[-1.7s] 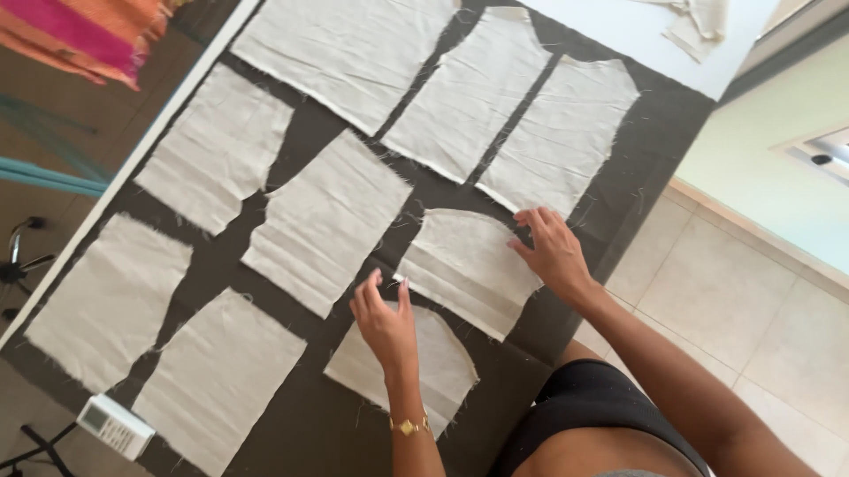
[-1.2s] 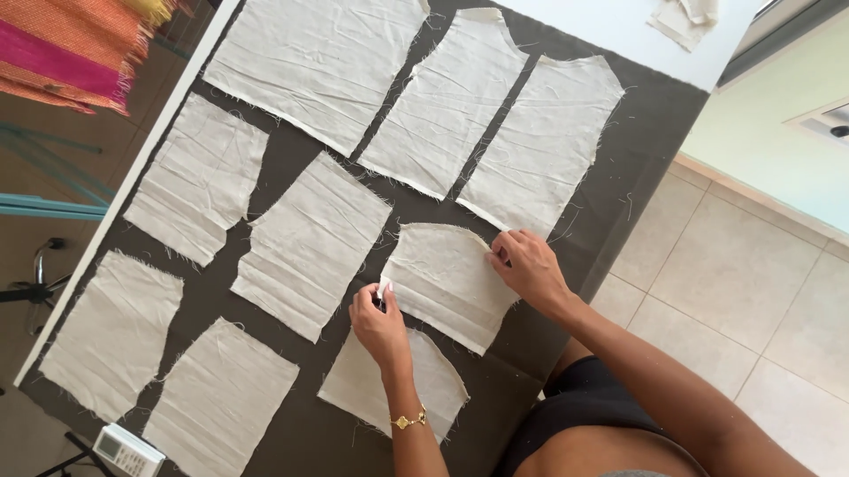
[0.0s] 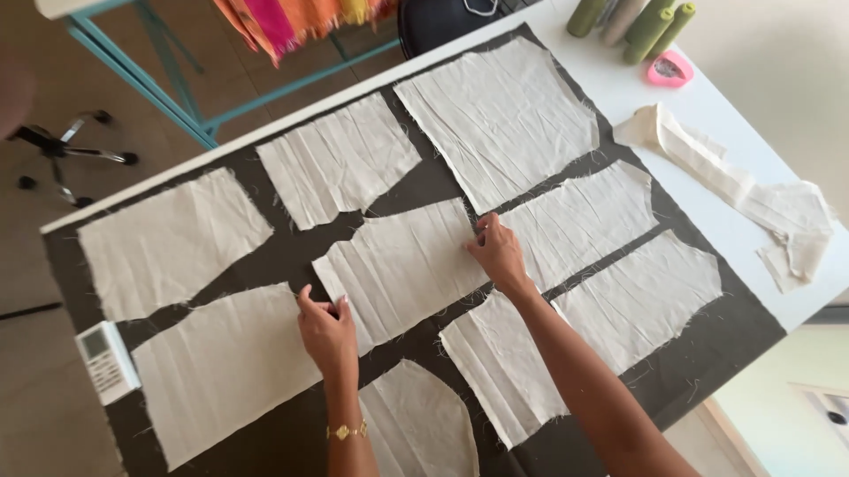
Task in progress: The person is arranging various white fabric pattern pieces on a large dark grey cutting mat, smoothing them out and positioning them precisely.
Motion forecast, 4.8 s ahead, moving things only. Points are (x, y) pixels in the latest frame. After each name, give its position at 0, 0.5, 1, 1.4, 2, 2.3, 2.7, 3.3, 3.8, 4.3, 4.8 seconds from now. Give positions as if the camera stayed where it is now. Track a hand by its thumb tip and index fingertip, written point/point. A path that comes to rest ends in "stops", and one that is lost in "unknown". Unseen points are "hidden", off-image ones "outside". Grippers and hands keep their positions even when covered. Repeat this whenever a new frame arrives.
white fabric sleeve piece with curved top: (501, 371) (501, 371) (501, 371) (501, 371) (504, 365) (508, 364) (506, 364) (509, 341) stops
left hand: (343, 303)/(310, 288) (346, 308)/(316, 292) (347, 308)/(316, 293) (376, 317)/(375, 301) (449, 346)/(436, 343) (448, 342)/(443, 342) (446, 344)/(439, 341) (364, 421)/(347, 424) (357, 421)/(338, 422) (391, 435)/(359, 404) (552, 382)/(536, 355)
right hand: (466, 249)/(478, 229) (471, 245)/(483, 227) (472, 243)/(484, 229) (457, 262)/(452, 254) (563, 384)/(577, 375) (564, 386)/(572, 387) (566, 385)/(575, 382) (459, 413)/(467, 402) (462, 403)/(469, 392) (556, 407)/(537, 368) (807, 223)/(817, 211)

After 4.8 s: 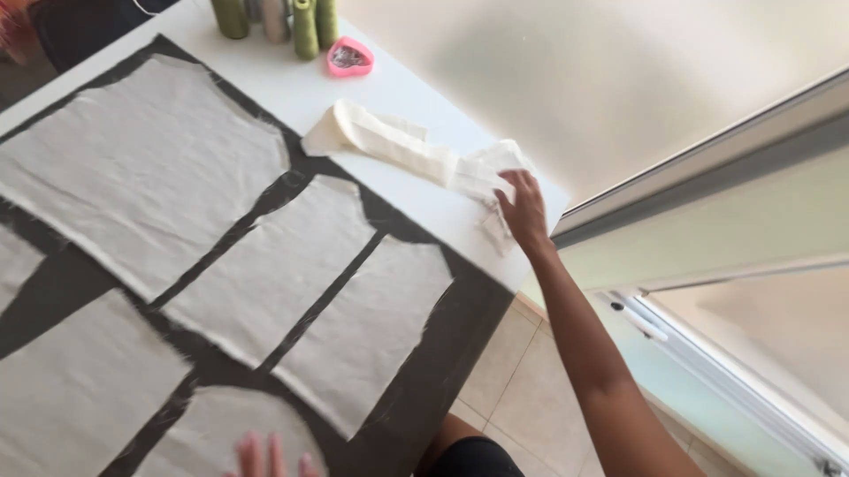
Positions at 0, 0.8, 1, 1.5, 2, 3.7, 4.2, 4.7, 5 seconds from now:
small rectangular fabric pocket piece: hidden (505, 161) (531, 125) (489, 311) (451, 333) outside hidden hidden hidden
small rectangular fabric pocket piece: hidden (497, 168) (518, 134) (466, 327) (435, 344) outside outside outside outside
small fabric piece with curved notch: hidden hidden (502, 184) (502, 184) (499, 154) outside outside outside outside
small fabric piece with curved notch: hidden hidden (502, 184) (502, 184) (499, 154) outside outside outside outside
left hand: (301, 455)/(272, 436) (336, 410)/(315, 389) (367, 368)/(347, 351) (466, 333)/(452, 333) (426, 350)/(414, 350) outside unknown
right hand: (495, 190)/(498, 176) (495, 172)/(500, 155) (518, 137)/(522, 133) (518, 164)/(529, 148) (522, 141)/(530, 130) outside outside outside outside

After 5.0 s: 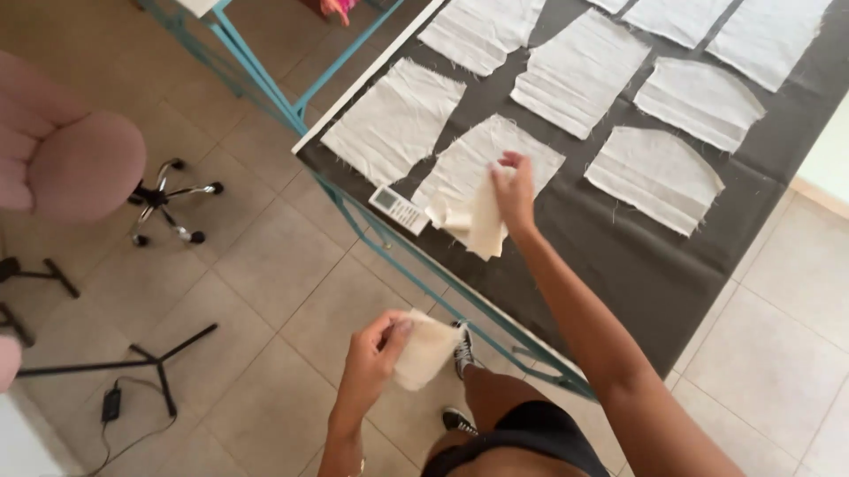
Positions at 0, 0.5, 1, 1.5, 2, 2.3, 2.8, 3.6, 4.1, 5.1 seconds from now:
small rectangular fabric pocket piece: (424, 348) (430, 203) (479, 186) (564, 215) (565, 198) (564, 207) stops
small rectangular fabric pocket piece: (424, 348) (431, 217) (465, 200) (452, 226) (471, 220) (483, 201) (499, 210) (542, 231) (513, 158) (513, 158)
small fabric piece with curved notch: (475, 219) (488, 215) (488, 215) (488, 215) (488, 215) (488, 215) (488, 215) (488, 215) (489, 190) (618, 257)
small fabric piece with curved notch: (471, 219) (485, 212) (485, 212) (485, 212) (485, 212) (485, 212) (485, 212) (485, 212) (463, 207) (439, 235)
left hand: (409, 323)/(419, 333) (414, 200)/(426, 193) (461, 174)/(462, 180) (456, 203)/(457, 201) (489, 192)/(485, 192) (493, 172)/(492, 174) (519, 188)/(525, 191) (475, 205)/(475, 191) (481, 180)/(479, 175) (527, 219)/(539, 217)
right hand: (489, 171)/(503, 155) (421, 232)/(432, 205) (505, 197)/(502, 200) (591, 205)/(594, 211) (588, 192)/(594, 185) (558, 211)/(578, 187) (640, 250)/(682, 243) (552, 213)/(564, 212) (476, 200)/(518, 165) (618, 246)/(620, 256)

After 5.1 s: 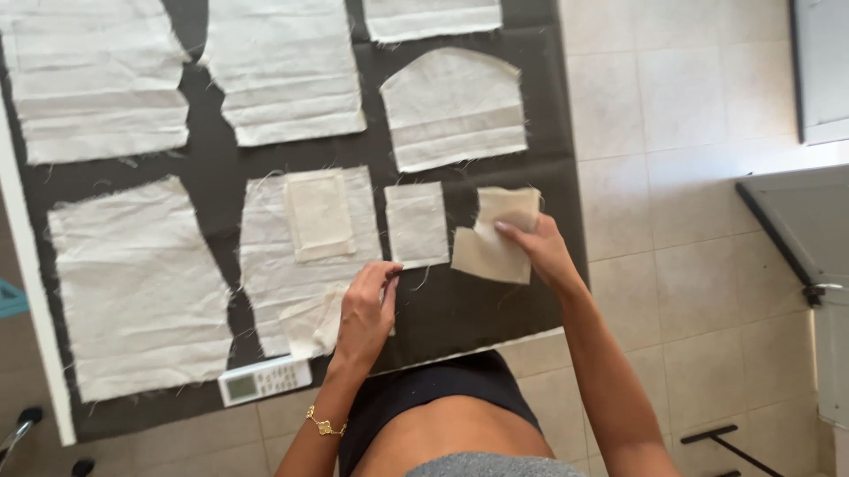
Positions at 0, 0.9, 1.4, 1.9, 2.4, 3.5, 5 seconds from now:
small fabric piece with curved notch: (497, 237) (493, 210) stops
small fabric piece with curved notch: (316, 325) (316, 325) (316, 325) (316, 325) (316, 325) (374, 324) (431, 328)
left hand: (395, 279)/(403, 267) (469, 280)/(477, 249) (469, 283)/(478, 252) (470, 283)/(478, 252) (469, 286)/(475, 255) (367, 368)/(372, 374) (421, 313)/(429, 295)
right hand: (489, 227)/(494, 226) (518, 185)/(528, 152) (513, 180)/(527, 150) (494, 190)/(499, 168) (462, 214)/(470, 170) (409, 309)/(395, 316) (449, 345)/(453, 318)

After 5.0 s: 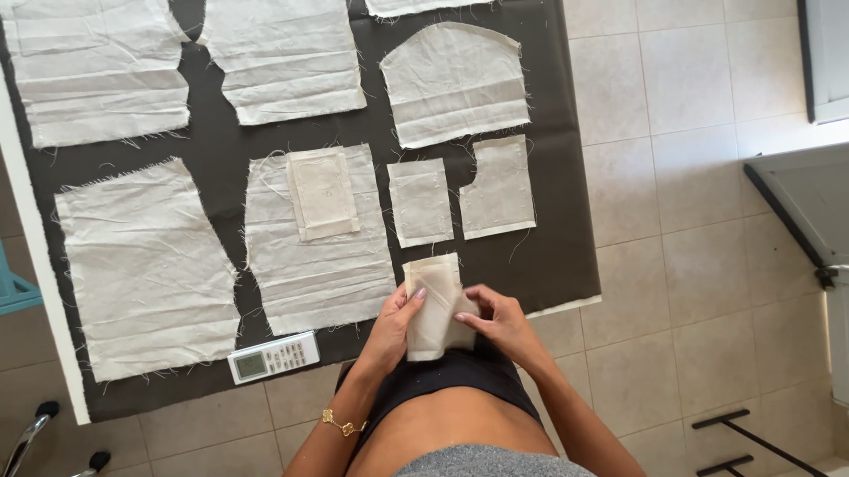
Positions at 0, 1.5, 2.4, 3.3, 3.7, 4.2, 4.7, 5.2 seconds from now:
small rectangular fabric pocket piece: (322, 193) (318, 192) (436, 286) stops
small fabric piece with curved notch: (436, 307) (526, 266) (542, 250) stops
left hand: (427, 290)/(434, 274) (311, 197)/(292, 188) (406, 281)/(391, 259) (417, 301)/(402, 270) (409, 265)/(395, 257) (395, 181)/(383, 183) (402, 107)/(388, 111) (391, 90)/(387, 99)
right hand: (455, 322)/(458, 295) (544, 265)/(541, 256) (461, 296)/(456, 288) (453, 298)/(464, 298) (462, 259)/(468, 250) (436, 176)/(440, 171) (499, 59)/(515, 44) (501, 46)/(511, 45)

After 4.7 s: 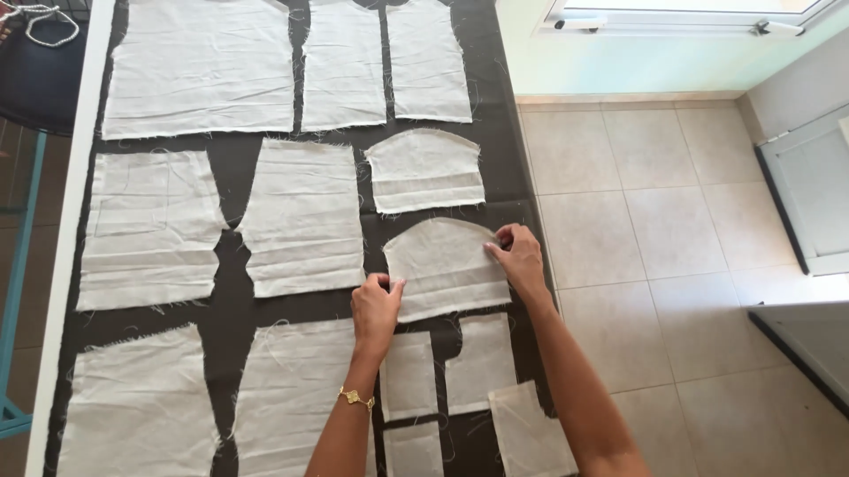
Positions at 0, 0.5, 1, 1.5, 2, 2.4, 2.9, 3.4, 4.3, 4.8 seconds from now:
small rectangular fabric pocket piece: (407, 376) (407, 376) (407, 376) (407, 363) stops
left hand: (400, 284)/(388, 285) (392, 270)/(388, 277) (388, 346)/(378, 337) (382, 333)/(373, 335) (415, 344)/(405, 339) (455, 365)/(444, 369) (447, 364)/(444, 350) (393, 447)/(380, 434) (412, 431)/(404, 427) (501, 455)/(499, 442)
right hand: (486, 249)/(498, 238) (487, 238)/(496, 238) (438, 335)/(443, 320) (420, 330)/(429, 327) (484, 315)/(496, 305) (494, 325)/(508, 326) (498, 325)/(513, 315) (449, 460)/(454, 445) (513, 434)/(524, 419) (545, 448)/(551, 444)

